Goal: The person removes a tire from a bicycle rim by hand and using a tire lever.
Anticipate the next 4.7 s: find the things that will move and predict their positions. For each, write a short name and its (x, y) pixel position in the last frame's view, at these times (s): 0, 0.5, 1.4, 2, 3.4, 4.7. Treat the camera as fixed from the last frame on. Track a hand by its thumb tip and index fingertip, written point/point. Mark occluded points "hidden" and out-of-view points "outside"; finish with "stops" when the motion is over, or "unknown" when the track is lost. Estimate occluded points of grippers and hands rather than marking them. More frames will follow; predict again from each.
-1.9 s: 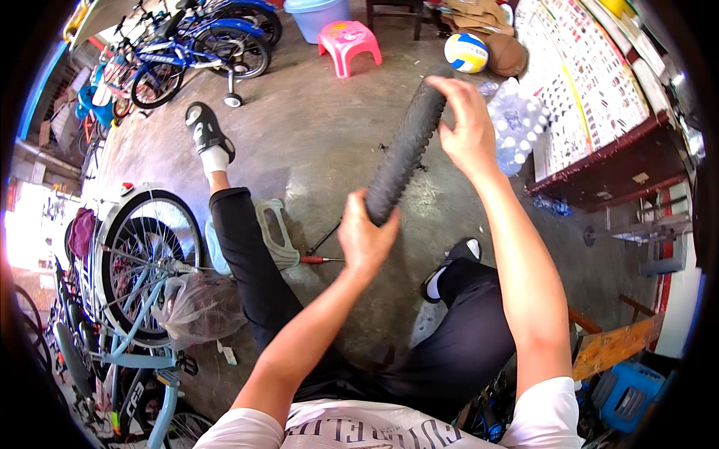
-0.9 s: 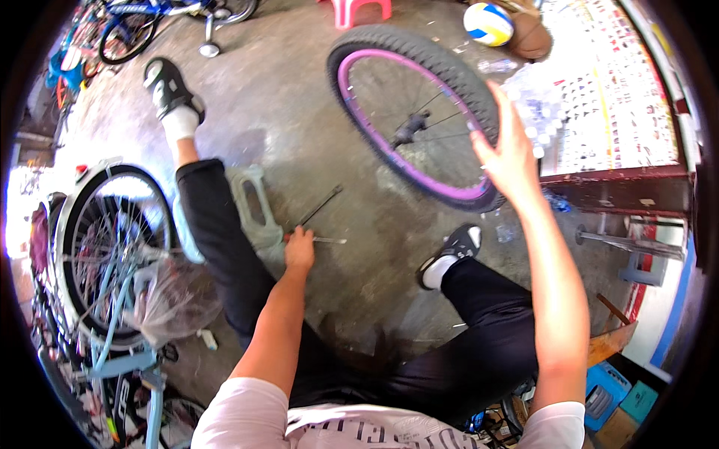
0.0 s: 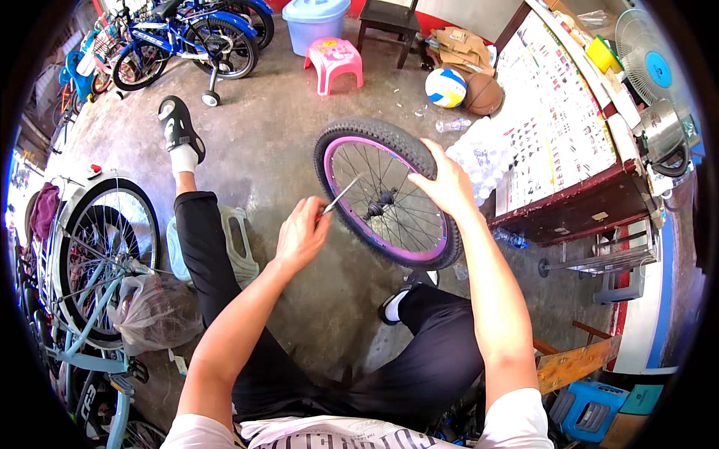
red-handled metal tire lever: (329, 207) (361, 150) (380, 125) (386, 153) (390, 146) (386, 156)
left hand: (325, 215)/(322, 207) (360, 155)/(366, 150) (366, 143)/(368, 137) (369, 162)/(369, 160) (370, 148)/(370, 142) (382, 162)/(375, 158)
right hand: (411, 178)/(425, 141) (414, 174)/(427, 140) (411, 173)/(424, 141) (414, 179)/(424, 144) (411, 169)/(424, 146) (423, 166)/(435, 143)

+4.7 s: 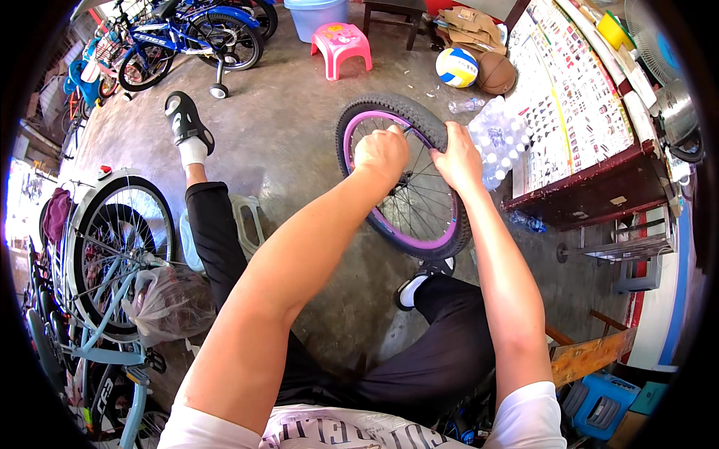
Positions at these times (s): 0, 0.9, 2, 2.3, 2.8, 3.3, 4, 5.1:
bicycle wheel with purple rim and black tire: (402, 177) (385, 182) (349, 153) (353, 154) (370, 160) (393, 176) (396, 171) (347, 166)
red-handled metal tire lever: (394, 138) (322, 151) (319, 124) (307, 118) (306, 129) (350, 154) (326, 156) (388, 190)
left hand: (393, 144)/(386, 141) (333, 152)/(324, 156) (327, 122)/(317, 125) (317, 113)/(307, 122) (310, 130)/(299, 138) (353, 161)/(337, 165) (337, 153)/(327, 167) (401, 185)/(385, 191)
right hand: (436, 149)/(447, 124) (423, 179)/(433, 149) (393, 175)/(406, 148) (397, 176)/(410, 150) (430, 193)/(444, 161) (396, 156)/(405, 109) (435, 170)/(444, 136) (411, 188)/(417, 160)

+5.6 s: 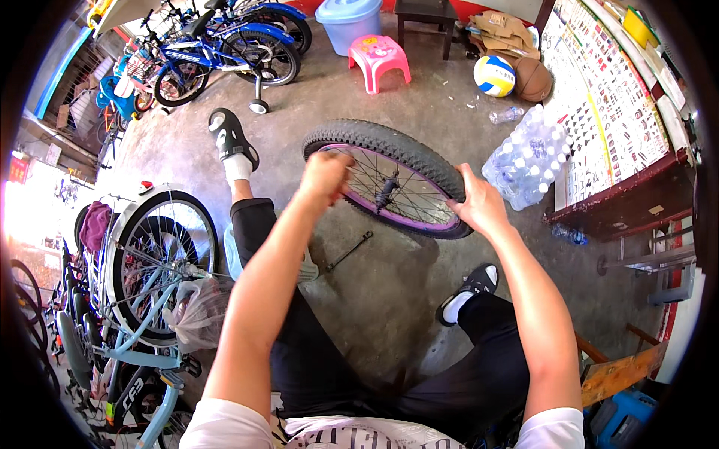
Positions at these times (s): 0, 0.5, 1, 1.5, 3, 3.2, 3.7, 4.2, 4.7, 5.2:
bicycle wheel with purple rim and black tire: (389, 182) (412, 183) (427, 199) (448, 201) (397, 183) (400, 184) (422, 186) (442, 194) (411, 201) (384, 195)
red-handled metal tire lever: (338, 171) (339, 172) (385, 203) (389, 212) (413, 206) (334, 158) (354, 184) (380, 201) (433, 215) (358, 190)
left hand: (348, 159)/(352, 170) (346, 160)/(352, 169) (396, 187)/(404, 198) (391, 195)/(398, 204) (423, 203)/(415, 207) (347, 158)/(338, 171) (361, 184)/(350, 188) (385, 202)/(383, 209) (445, 209)/(434, 211) (367, 185)/(356, 195)
right hand: (449, 202)/(457, 172) (483, 211)/(497, 183) (453, 192)/(457, 160) (481, 194)/(485, 164) (442, 209)/(458, 181) (451, 211)/(466, 186) (490, 222)/(503, 195) (494, 212)/(503, 156) (464, 208)/(461, 169) (440, 207)/(437, 166)

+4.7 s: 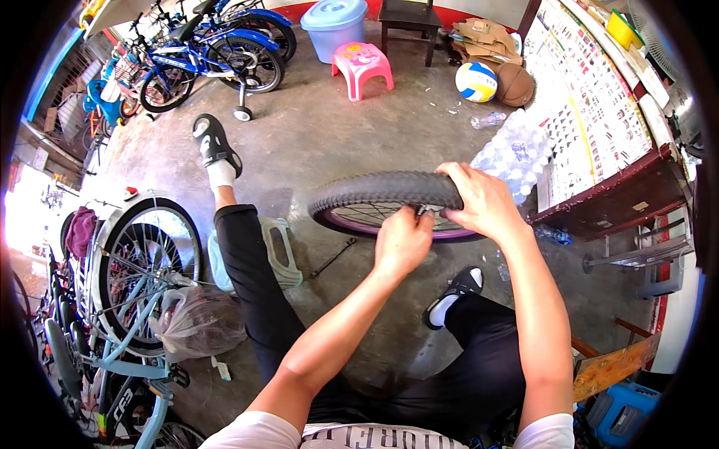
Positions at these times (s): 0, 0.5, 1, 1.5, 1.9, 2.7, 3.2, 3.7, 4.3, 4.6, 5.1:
bicycle wheel with purple rim and black tire: (395, 204) (368, 200) (384, 200) (412, 204) (451, 208) (395, 206) (390, 207) (427, 220) (438, 206) (400, 195) (371, 188)
red-handled metal tire lever: (417, 218) (342, 195) (316, 219) (348, 232) (391, 239) (380, 208) (321, 221) (383, 256) (367, 211) (407, 205) (384, 206)
left hand: (429, 211)/(418, 214) (351, 189)/(340, 200) (320, 217)/(313, 222) (353, 230)/(347, 236) (399, 238)/(390, 244) (389, 208)/(378, 213) (325, 222)/(323, 231) (384, 254)/(381, 260) (374, 211)/(364, 220) (418, 207)/(403, 202) (391, 206)/(380, 209)
right hand: (448, 211)/(445, 172) (424, 210)/(421, 170) (455, 218)/(458, 182) (486, 227)/(498, 176) (445, 209)/(435, 177) (438, 209)/(444, 177) (443, 212)/(448, 179) (499, 228)/(512, 196) (514, 224)/(532, 180) (484, 235)/(487, 188) (400, 223)/(413, 188)

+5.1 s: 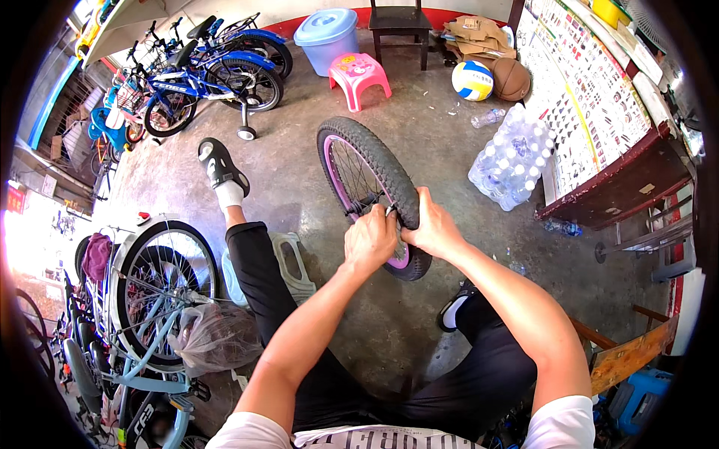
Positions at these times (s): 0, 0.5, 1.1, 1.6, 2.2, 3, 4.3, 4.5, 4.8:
bicycle wheel with purple rim and black tire: (372, 198) (367, 195) (377, 211) (411, 231) (445, 228) (354, 183) (435, 198) (446, 197) (402, 192)
red-handled metal tire lever: (386, 214) (355, 181) (302, 214) (343, 245) (381, 243) (332, 175) (370, 228) (392, 224) (388, 190)
left hand: (392, 214)/(383, 218) (359, 180)/(346, 188) (307, 210)/(298, 218) (346, 237)/(343, 248) (388, 235)/(386, 246) (340, 170)/(330, 178) (376, 225)/(370, 236) (400, 220)/(392, 232) (398, 187)/(383, 200)
right hand: (403, 230)/(414, 194) (413, 216)/(417, 183) (456, 239)/(462, 208) (422, 236)/(408, 181) (400, 218)/(393, 205) (411, 203)/(418, 175) (437, 196)/(424, 151) (448, 197)/(433, 167) (457, 194)/(467, 162)

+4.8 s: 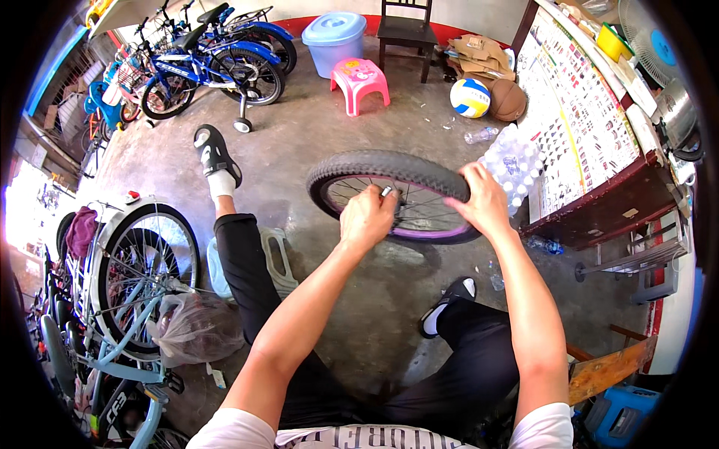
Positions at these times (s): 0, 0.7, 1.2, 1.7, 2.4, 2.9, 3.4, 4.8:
bicycle wheel with purple rim and black tire: (397, 198) (373, 201) (385, 201) (415, 197) (364, 184) (379, 188) (404, 213) (400, 201)
red-handled metal tire lever: (383, 194) (320, 187) (329, 215) (360, 181) (359, 188) (304, 182) (352, 208) (398, 185)
left hand: (394, 192)/(377, 204) (327, 181)/(316, 193) (331, 211)/(323, 219) (364, 178)/(354, 190) (369, 185)/(357, 193) (307, 177)/(303, 188) (356, 201)/(354, 217) (408, 185)/(399, 192)
right hand: (449, 204)/(461, 174) (406, 200)/(418, 175) (445, 215)/(455, 191) (481, 219)/(494, 186) (411, 210)/(423, 183) (446, 214)/(456, 191) (394, 213)/(386, 169) (428, 188)/(425, 156)

